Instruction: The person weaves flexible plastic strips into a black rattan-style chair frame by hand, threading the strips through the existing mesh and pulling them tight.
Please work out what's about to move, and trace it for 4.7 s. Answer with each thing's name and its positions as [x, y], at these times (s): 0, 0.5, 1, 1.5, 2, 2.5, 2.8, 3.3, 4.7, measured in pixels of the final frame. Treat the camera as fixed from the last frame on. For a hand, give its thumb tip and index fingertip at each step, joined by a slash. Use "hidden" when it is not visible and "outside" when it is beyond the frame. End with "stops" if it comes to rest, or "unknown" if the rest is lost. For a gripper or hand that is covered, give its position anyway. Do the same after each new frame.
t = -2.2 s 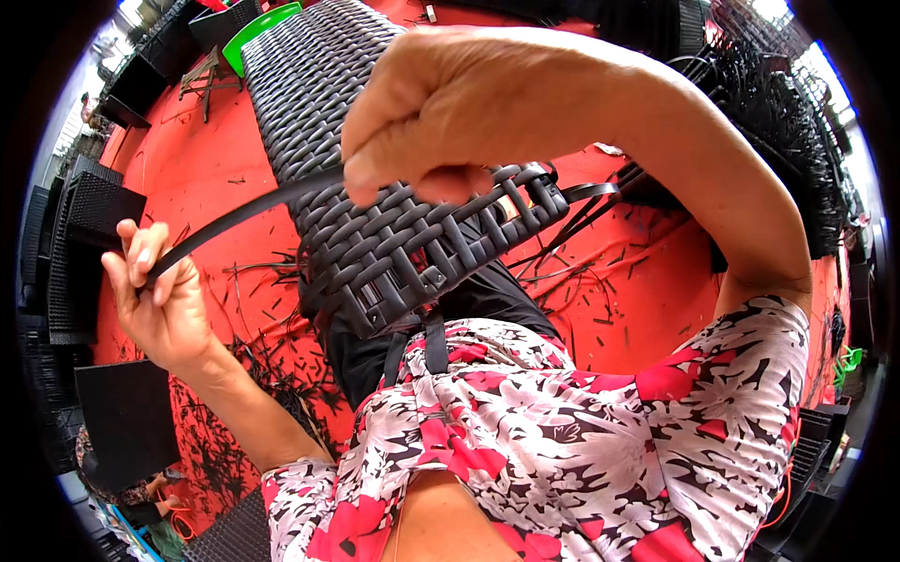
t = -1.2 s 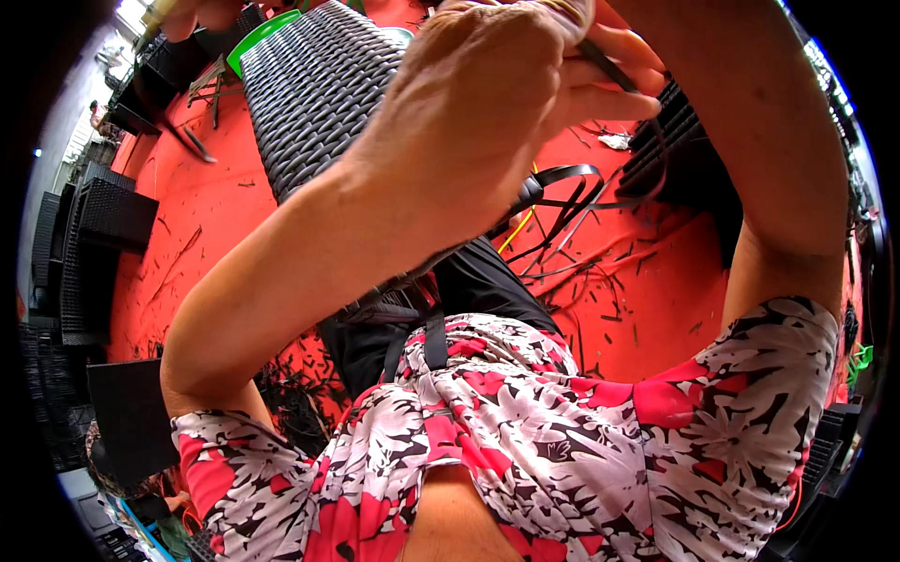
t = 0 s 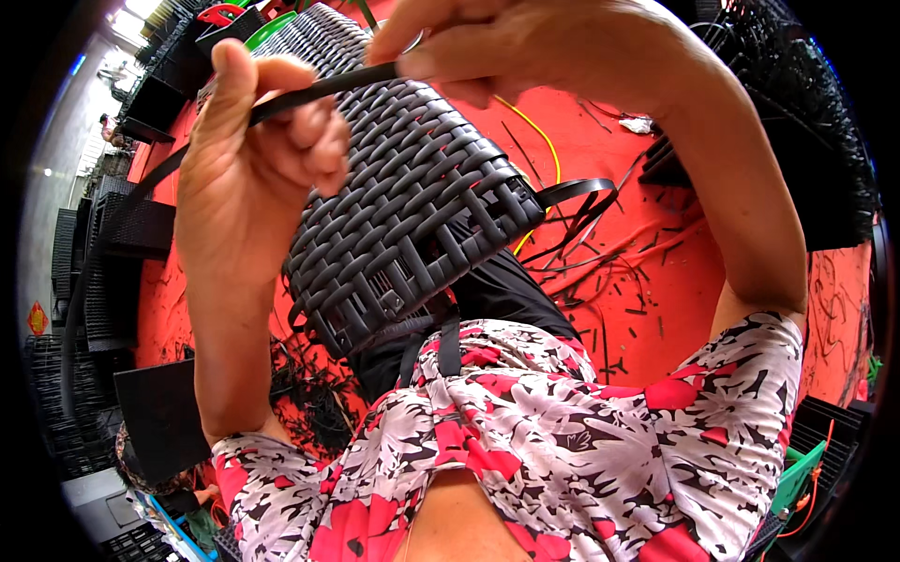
black woven rattan chair frame: [387, 176] [387, 176] [387, 176] [333, 151] [323, 160] [318, 155] [315, 156] [354, 197] [358, 196]
black plastic weaving strip: [326, 87] [411, 138] [479, 145] [522, 191] [524, 203] [526, 191] [520, 201] [524, 198] [471, 214]
left hand: [212, 61]/[298, 72] [352, 76]/[416, 113] [393, 131]/[419, 140] [454, 225]/[454, 212] [443, 222]/[450, 204] [431, 212]/[449, 193] [426, 219]/[440, 194] [460, 363]/[473, 329] [435, 254]/[467, 195]
right hand: [426, 56]/[433, 98] [470, 124]/[484, 142] [530, 135]/[517, 129] [586, 190]/[580, 179] [600, 191]/[584, 192] [559, 186]/[548, 182] [527, 205]/[527, 200] [542, 196]/[539, 188] [497, 214]/[469, 198]

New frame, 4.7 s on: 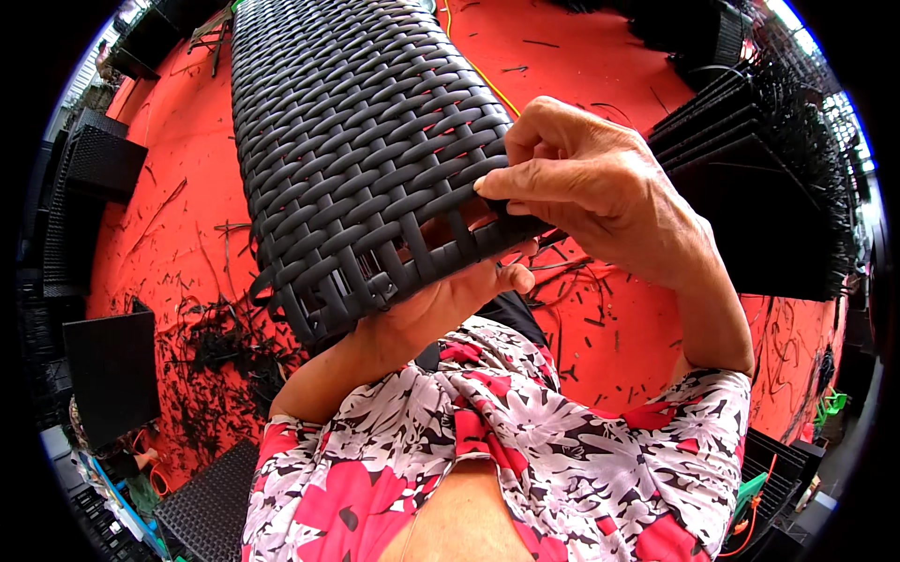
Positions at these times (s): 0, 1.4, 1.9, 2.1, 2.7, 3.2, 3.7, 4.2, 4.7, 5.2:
black woven rattan chair frame: [368, 155] [378, 161] [378, 151] [387, 148] [382, 151] [387, 155] [392, 151] [370, 162] stops
black plastic weaving strip: [495, 201] [480, 215] [477, 211] [472, 215] [452, 219] [472, 217] [457, 221] [412, 243] stops
left hand: [446, 238]/[489, 179] [401, 229]/[451, 189] [398, 228]/[442, 186] [398, 246]/[444, 192] [397, 249]/[441, 196] [408, 245]/[448, 195] [415, 237]/[451, 203] [377, 263]/[423, 205] [395, 269]/[448, 210] [388, 274]/[459, 202]
right hand: [522, 207]/[501, 183] [500, 214]/[483, 201] [454, 196]/[463, 190] [466, 218]/[452, 205] [443, 221]/[431, 205] [501, 206]/[500, 206] [471, 221]/[470, 210] [437, 242]/[410, 234] [424, 234]/[430, 227] [415, 229]/[405, 231]

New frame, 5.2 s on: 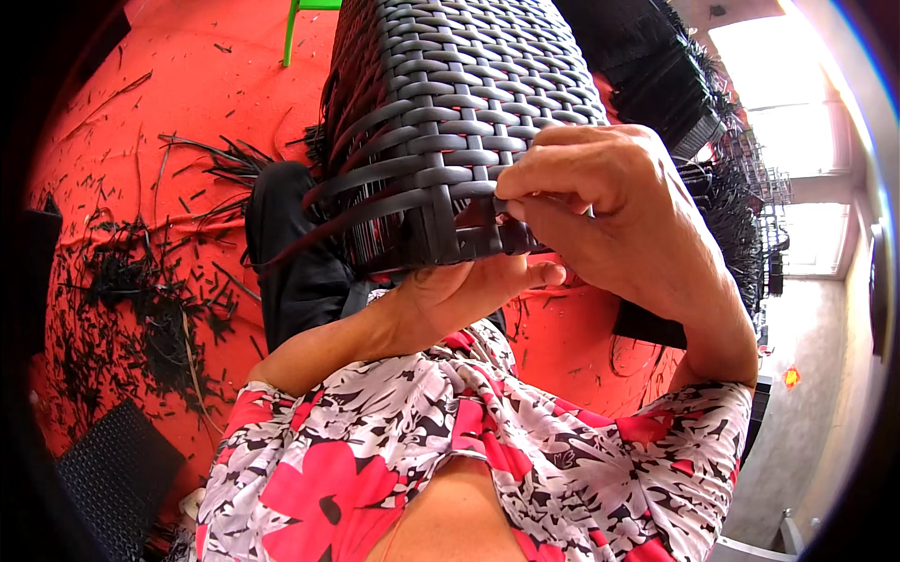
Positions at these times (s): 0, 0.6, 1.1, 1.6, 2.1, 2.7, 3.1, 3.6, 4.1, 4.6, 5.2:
black woven rattan chair frame: [461, 105] [463, 101] [468, 108] [461, 116] [494, 105] [494, 105] [494, 105] [494, 105] [507, 119] [506, 114] [520, 126]
black plastic weaving strip: [501, 207] [512, 207] [504, 210] [477, 222] [542, 193] [390, 115] [352, 150] [234, 197] [350, 236] [433, 221] [432, 223]
left hand: [463, 234]/[533, 189] [457, 228]/[536, 181] [472, 247]/[554, 195] [500, 227]/[559, 207] [495, 395]/[508, 375] [198, 10]/[323, 31] unknown
right hand: [532, 198]/[521, 195] [533, 212]/[544, 196] [526, 210]/[524, 191] [511, 232]/[490, 219] [600, 165]/[615, 110] [618, 147]/[611, 116] [640, 214]/[629, 189] [643, 201]/[642, 186] [654, 216]/[663, 201] [648, 213]/[656, 202] [645, 216]/[651, 201]

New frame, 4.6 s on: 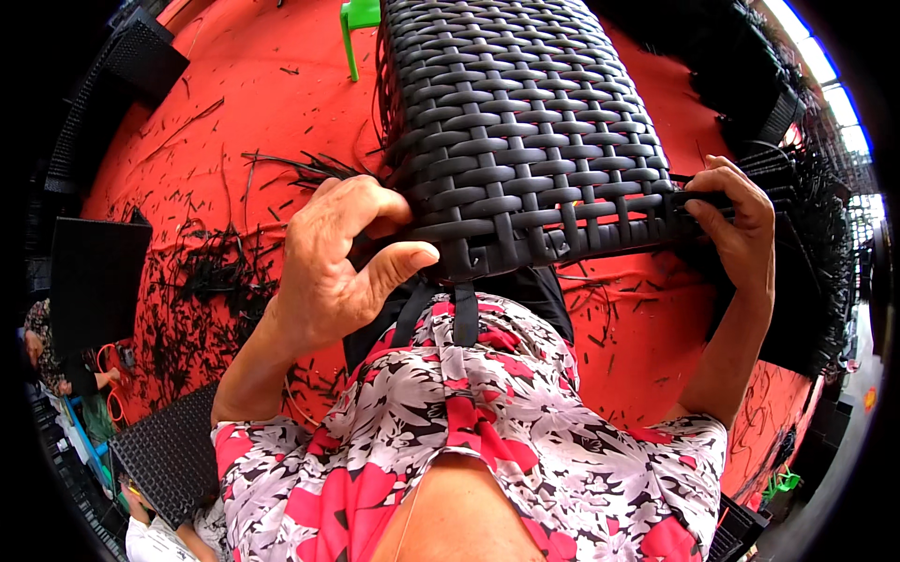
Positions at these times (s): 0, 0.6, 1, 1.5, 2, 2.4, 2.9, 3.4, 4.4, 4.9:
black woven rattan chair frame: [517, 124] [523, 135] [541, 130] [541, 110] [541, 110] [541, 110] [529, 141] [516, 139] [518, 168] [520, 135]
black plastic weaving strip: [457, 229] [444, 232] [439, 242] [361, 222] [277, 235] [239, 253] [426, 246] [442, 246] [465, 261] [461, 231]
left hand: [439, 259]/[396, 230] [412, 227]/[367, 237] [410, 254]/[379, 232] [174, 194]/[175, 189] [116, 242]/[115, 236] [142, 247]/[140, 241] [389, 253]/[374, 216] [395, 237]/[393, 226] [413, 251]/[417, 240] [428, 218]/[419, 197]
right hand: [690, 206]/[697, 193] [683, 209]/[689, 192] [676, 209]/[678, 184] [715, 196]/[714, 171] [680, 195]/[673, 176] [661, 213]/[646, 181] [656, 221]/[674, 163] [605, 233]/[611, 217] [564, 269]/[585, 252] [619, 220]/[640, 207]

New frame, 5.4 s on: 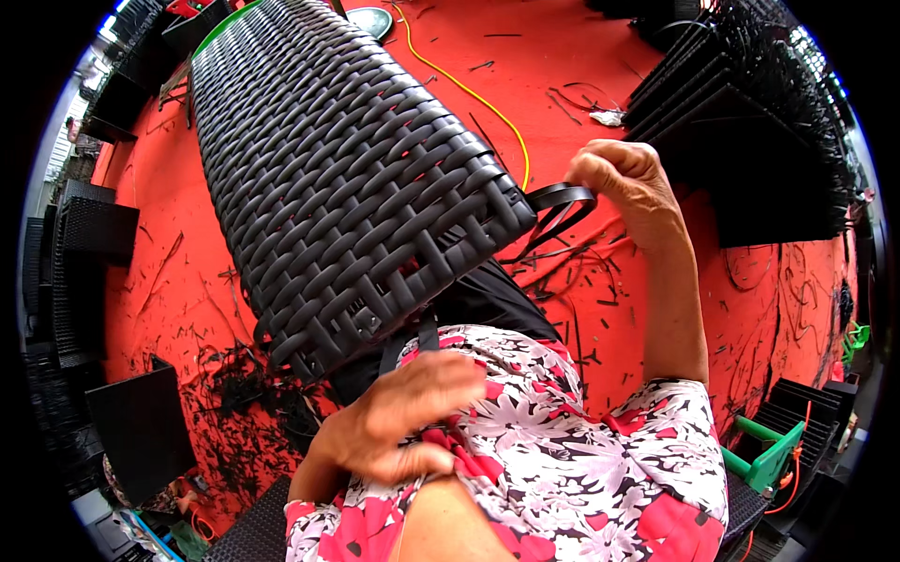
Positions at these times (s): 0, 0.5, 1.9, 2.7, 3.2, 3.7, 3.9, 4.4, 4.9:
black woven rattan chair frame: [349, 180] [307, 180] [309, 190] [309, 190] [309, 190] [309, 190] [309, 190] [339, 225] [337, 223]
black plastic weaving strip: [380, 267] [339, 277] hidden hidden hidden hidden hidden hidden hidden
black plastic weaving strip: hidden hidden [237, 137] [521, 131] [602, 130] [385, 93] [491, 185] [507, 209] [493, 203]
left hand: [455, 472]/[478, 390] [361, 260]/[437, 210] [141, 82]/[197, 34] [334, 34]/[398, 13] [666, 223]/[673, 244] [625, 311]/[639, 291] [458, 259]/[487, 269] [405, 234]/[457, 196] [383, 226]/[429, 181]
right hand: [577, 159]/[573, 185] [529, 208]/[505, 173] [391, 169]/[401, 159] [384, 67]/[350, 48] [361, 16]/[371, 34] [430, 81]/[429, 68] [520, 196]/[514, 186] [537, 197]/[562, 203] [485, 179]/[497, 156]

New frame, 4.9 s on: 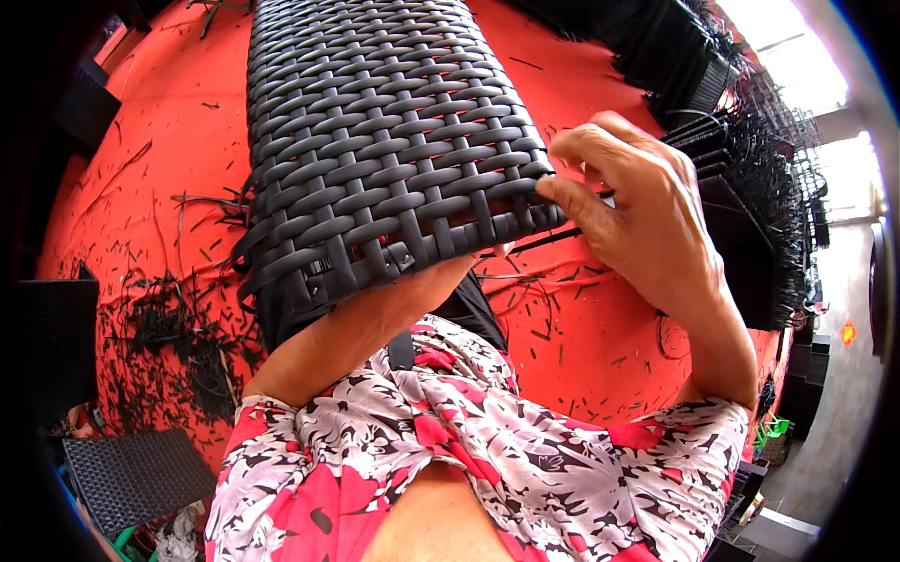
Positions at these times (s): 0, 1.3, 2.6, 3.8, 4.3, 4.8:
black woven rattan chair frame: [391, 143] [386, 139] [382, 154] [365, 150] [368, 140] [376, 128]
black plastic weaving strip: [551, 194] [535, 205] [554, 231] [483, 221] [485, 217] [499, 194]
left hand: [422, 174]/[483, 150] [385, 188]/[457, 156] [370, 194]/[435, 165] [359, 219]/[410, 179] [409, 194]/[466, 167] [428, 182]/[486, 156]
right hand: [557, 168]/[573, 152] [550, 213]/[564, 200] [550, 239]/[571, 213] [493, 220]/[483, 203] [495, 200]/[498, 184] [510, 184]/[518, 177]

